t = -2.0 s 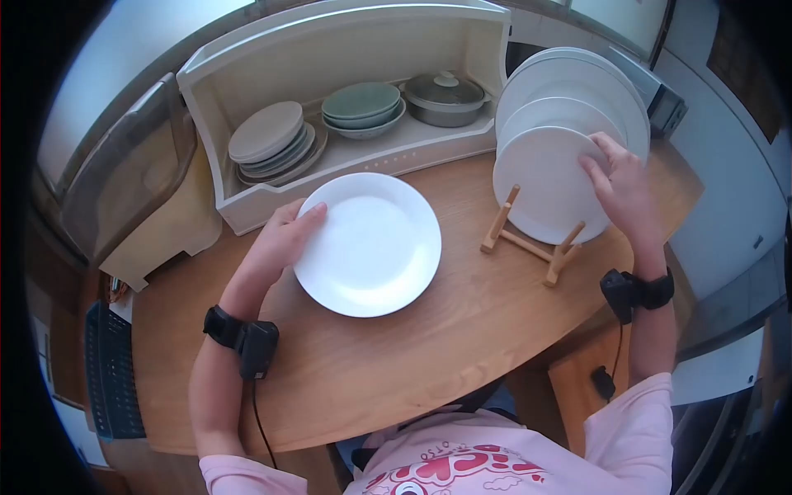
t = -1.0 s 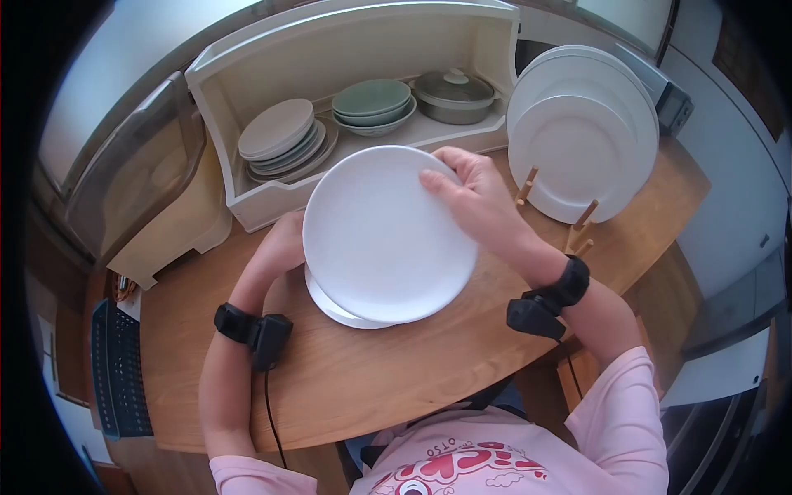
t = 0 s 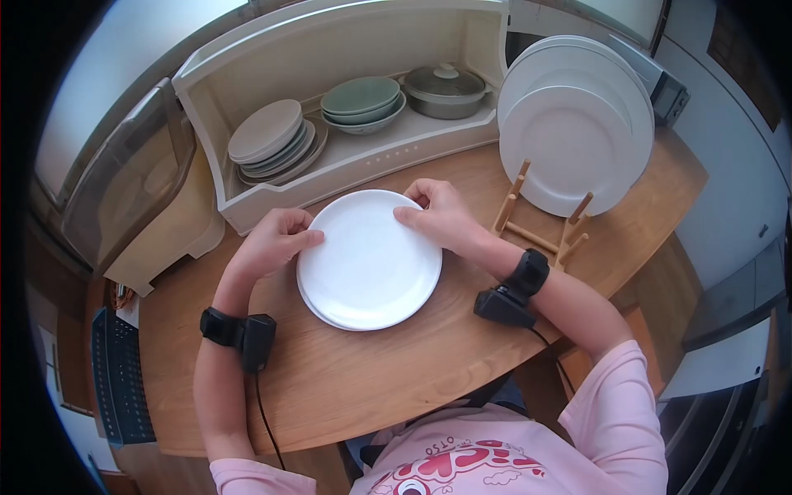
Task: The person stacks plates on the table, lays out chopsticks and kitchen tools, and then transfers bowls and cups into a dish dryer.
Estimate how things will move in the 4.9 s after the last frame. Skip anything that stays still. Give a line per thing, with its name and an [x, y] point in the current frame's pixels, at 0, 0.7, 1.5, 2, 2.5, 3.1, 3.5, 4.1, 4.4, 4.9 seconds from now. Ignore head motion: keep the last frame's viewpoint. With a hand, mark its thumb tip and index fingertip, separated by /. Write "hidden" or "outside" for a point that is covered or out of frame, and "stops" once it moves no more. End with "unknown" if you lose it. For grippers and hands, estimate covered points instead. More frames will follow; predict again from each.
medium white rimmed plate: [567, 151] [567, 151] [430, 140] [358, 237] [370, 250] [344, 264] [283, 295] [232, 321] stops
large silver-rimmed plate: [577, 115] [577, 115] [577, 115] [577, 115] [577, 115] [577, 115] [577, 115] [577, 115] [577, 115] [581, 131]
left hand: [321, 235]/[319, 238] [319, 241]/[312, 238] [316, 244]/[301, 239] [282, 187]/[304, 201] [315, 213]/[315, 214] [295, 226]/[289, 227] [242, 246]/[239, 239] [297, 247]/[301, 219] [344, 304]/[345, 288] [308, 303]/[312, 291]
right hand: [399, 209]/[405, 204] [577, 113]/[584, 91] [506, 87]/[507, 74] [396, 186]/[398, 176] [398, 203]/[408, 193] [378, 223]/[384, 202] [309, 253]/[319, 221] [531, 46]/[543, 27] [613, 78]/[627, 56] [607, 91]/[617, 58]

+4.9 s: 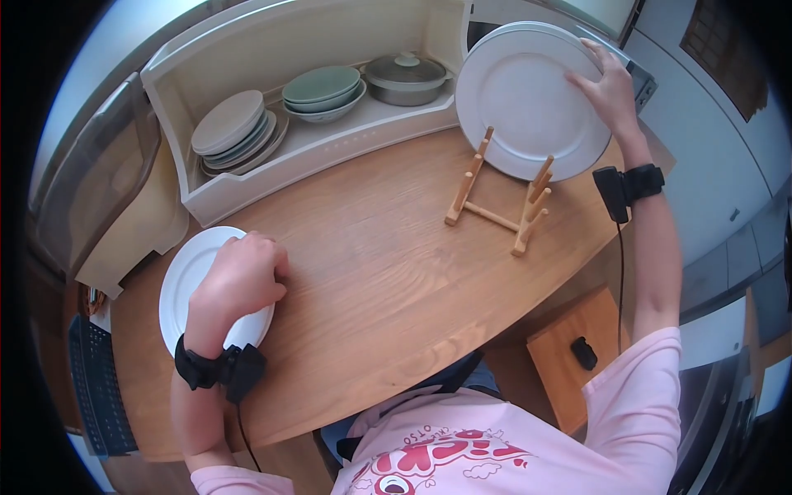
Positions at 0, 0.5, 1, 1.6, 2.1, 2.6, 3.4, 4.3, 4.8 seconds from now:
medium white rimmed plate: [214, 297] [214, 297] [214, 297] [214, 297] [214, 297] [214, 297] [214, 297] [214, 297] [196, 306]
large silver-rimmed plate: [533, 105] [534, 114] [537, 85] [320, 197] [330, 261] [338, 268] [355, 279] [369, 347] hidden
large white rimless plate: hidden hidden [530, 115] [530, 115] [530, 115] [533, 100] [533, 70] [335, 250] [357, 268]
left hand: [272, 290]/[276, 278] [248, 277]/[242, 256] [260, 256]/[249, 228] [234, 200]/[251, 167] [258, 190]/[273, 182] [277, 207]/[285, 211] [288, 247]/[268, 246] [152, 240]/[143, 247] [165, 278]/[160, 275]
right hand: [569, 75]/[581, 44] [575, 77]/[589, 61] [586, 52]/[597, 34] [425, 81]/[435, 46] [445, 81]/[464, 51] [581, 84]/[591, 72] [608, 31]/[608, 27] [403, 158]/[395, 169] [407, 189]/[401, 198]

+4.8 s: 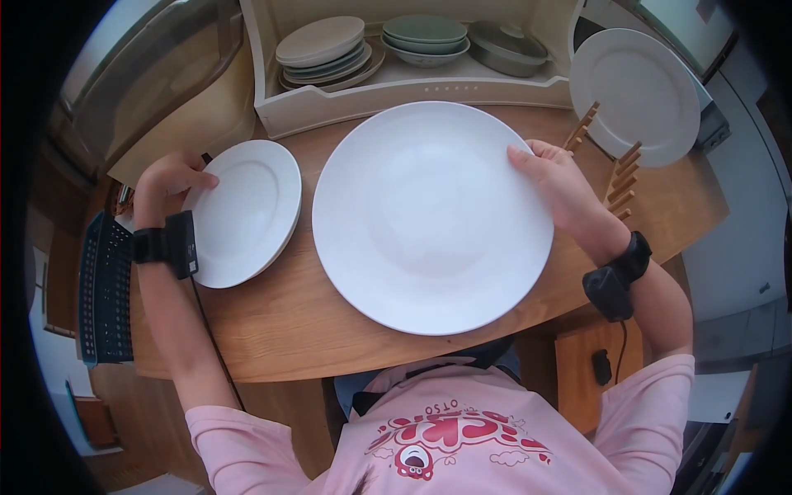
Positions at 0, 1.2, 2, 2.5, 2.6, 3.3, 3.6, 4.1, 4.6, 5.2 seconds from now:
large white rimless plate: [433, 217] [431, 232] [431, 233] [431, 233] [431, 233] [431, 233] [431, 233] [431, 233] hidden hidden
large white wide-rimmed plate: [635, 98] [635, 98] [635, 98] [635, 98] [642, 93] [652, 75] [647, 28] [446, 135] [431, 195] [438, 216]
left hand: [210, 184]/[205, 181] [211, 179]/[208, 178] [218, 178]/[215, 186] [217, 171]/[215, 178] [219, 170]/[216, 174] stops
right hand: [510, 148]/[499, 157] [507, 180]/[511, 171] [305, 185]/[323, 153] [644, 26]/[657, 21] [669, 67]/[681, 64] [677, 58]/[679, 55] [708, 35]/[710, 22] [587, 44]/[573, 36] [508, 114]/[499, 102] [486, 143]/[481, 139]

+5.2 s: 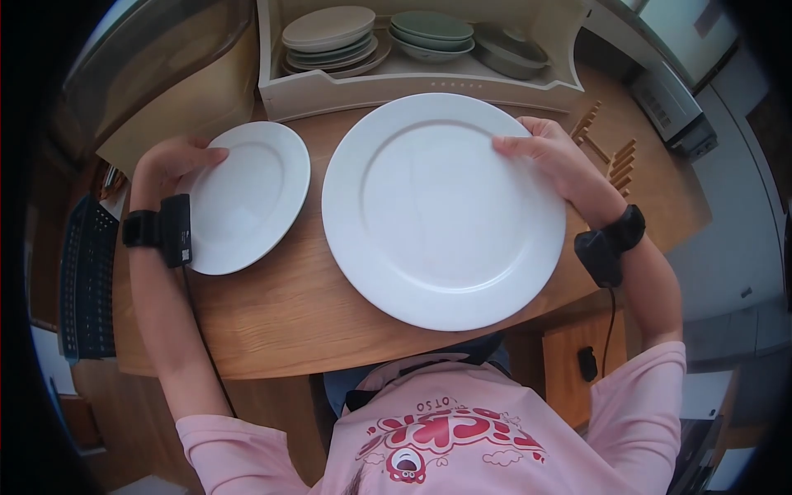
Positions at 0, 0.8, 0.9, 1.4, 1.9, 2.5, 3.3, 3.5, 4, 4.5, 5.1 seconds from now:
medium white rimmed plate: [246, 197] [235, 198] [233, 197] [235, 196] [239, 194] [238, 163] [426, 206] [431, 207] [436, 204] [440, 206] [434, 210]
wooden plate rack: [603, 155] [603, 155] [603, 155] [603, 155] [603, 155] [603, 155] [603, 155] [603, 155] [603, 155] [603, 155] [611, 170]
left hand: [221, 154]/[216, 155] [220, 156]/[217, 159] [222, 153]/[221, 159] [192, 187]/[198, 196] [192, 184]/[204, 183] [181, 159]/[197, 160] [366, 214]/[365, 203] [366, 217]/[364, 198] [386, 197]/[383, 200] [395, 195]/[376, 172] [346, 205]/[342, 203]
right hand: [497, 142]/[490, 138] [488, 152]/[508, 150] [489, 153]/[510, 151] [402, 131]/[433, 113] [281, 154]/[309, 148] [280, 128]/[286, 115] [474, 153]/[463, 128] [483, 158]/[469, 135] [486, 160]/[475, 137] [499, 160]/[501, 134] [609, 178]/[618, 163]

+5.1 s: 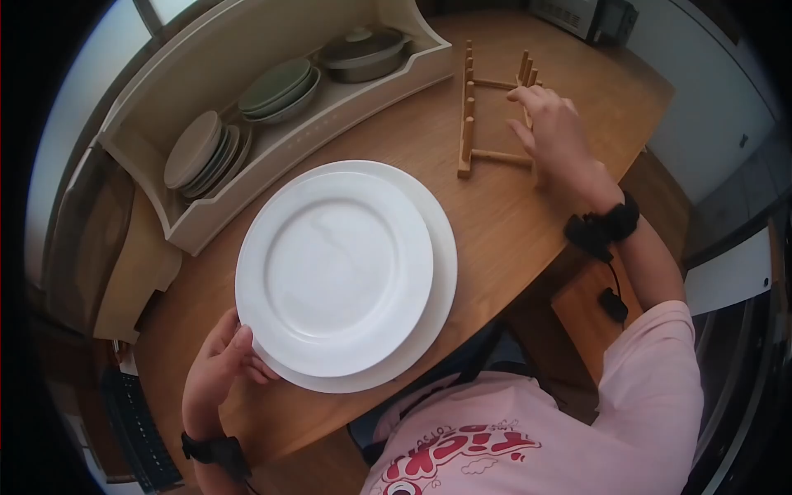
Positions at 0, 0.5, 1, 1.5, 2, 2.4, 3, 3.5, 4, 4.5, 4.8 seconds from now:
medium white rimmed plate: [334, 272] [358, 254] [437, 186] [459, 164] [460, 161] [466, 156] [473, 146] [497, 133] [549, 102] [563, 90] [565, 89]
large white wide-rimmed plate: [349, 276] [370, 261] [434, 199] [453, 178] [457, 174] [461, 168] [466, 160] [488, 151] [539, 115] [554, 102] [556, 102]
wooden plate rack: [501, 116] [511, 74] [517, 65] [498, 45] [487, 38] [480, 38] [472, 35] stops
left hand: [245, 320]/[258, 307] [267, 308]/[280, 301] [355, 242]/[358, 246] [378, 205]/[374, 217] [377, 194]/[378, 205] [389, 188]/[384, 201] [395, 186]/[393, 196] [433, 167]/[426, 176] [503, 123]/[494, 143] [529, 119]/[505, 132] [529, 123]/[506, 130]
right hand: [513, 123]/[513, 100] [527, 55]/[534, 51] [503, 70]/[504, 69] [501, 47]/[503, 42] [483, 48]/[484, 38] [483, 49]/[479, 41] [472, 45]/[485, 38] [556, 102]/[543, 118] [597, 92]/[581, 102] [615, 91]/[592, 89] [616, 95]/[598, 94]

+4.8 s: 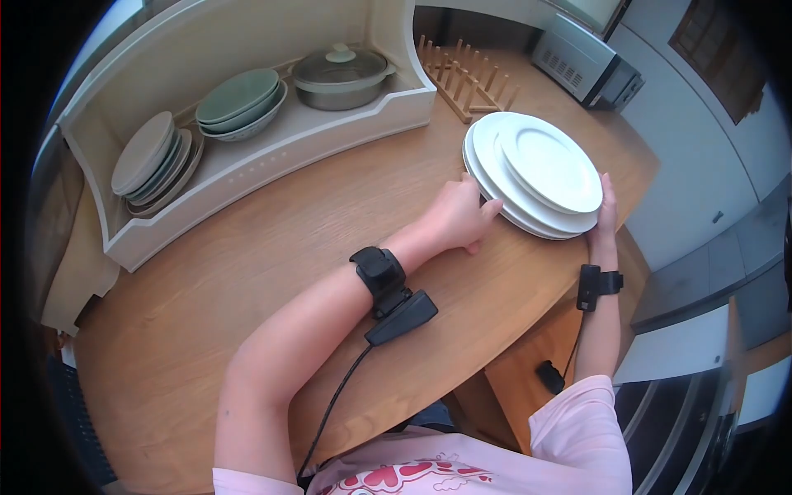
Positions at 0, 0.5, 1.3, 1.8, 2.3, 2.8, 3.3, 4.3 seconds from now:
left hand: [501, 203]/[473, 202] [419, 287]/[416, 242] [247, 307]/[254, 283] [247, 310]/[248, 310] [248, 317]/[244, 314] [200, 261]/[207, 272] [199, 259]/[205, 270] [199, 257]/[206, 264]
right hand: [603, 176]/[584, 170] [607, 179]/[632, 171] [175, 324]/[176, 309] [176, 326]/[188, 306] [176, 319]/[191, 303] [274, 113]/[285, 110] [353, 67]/[376, 65] [372, 61]/[375, 57]

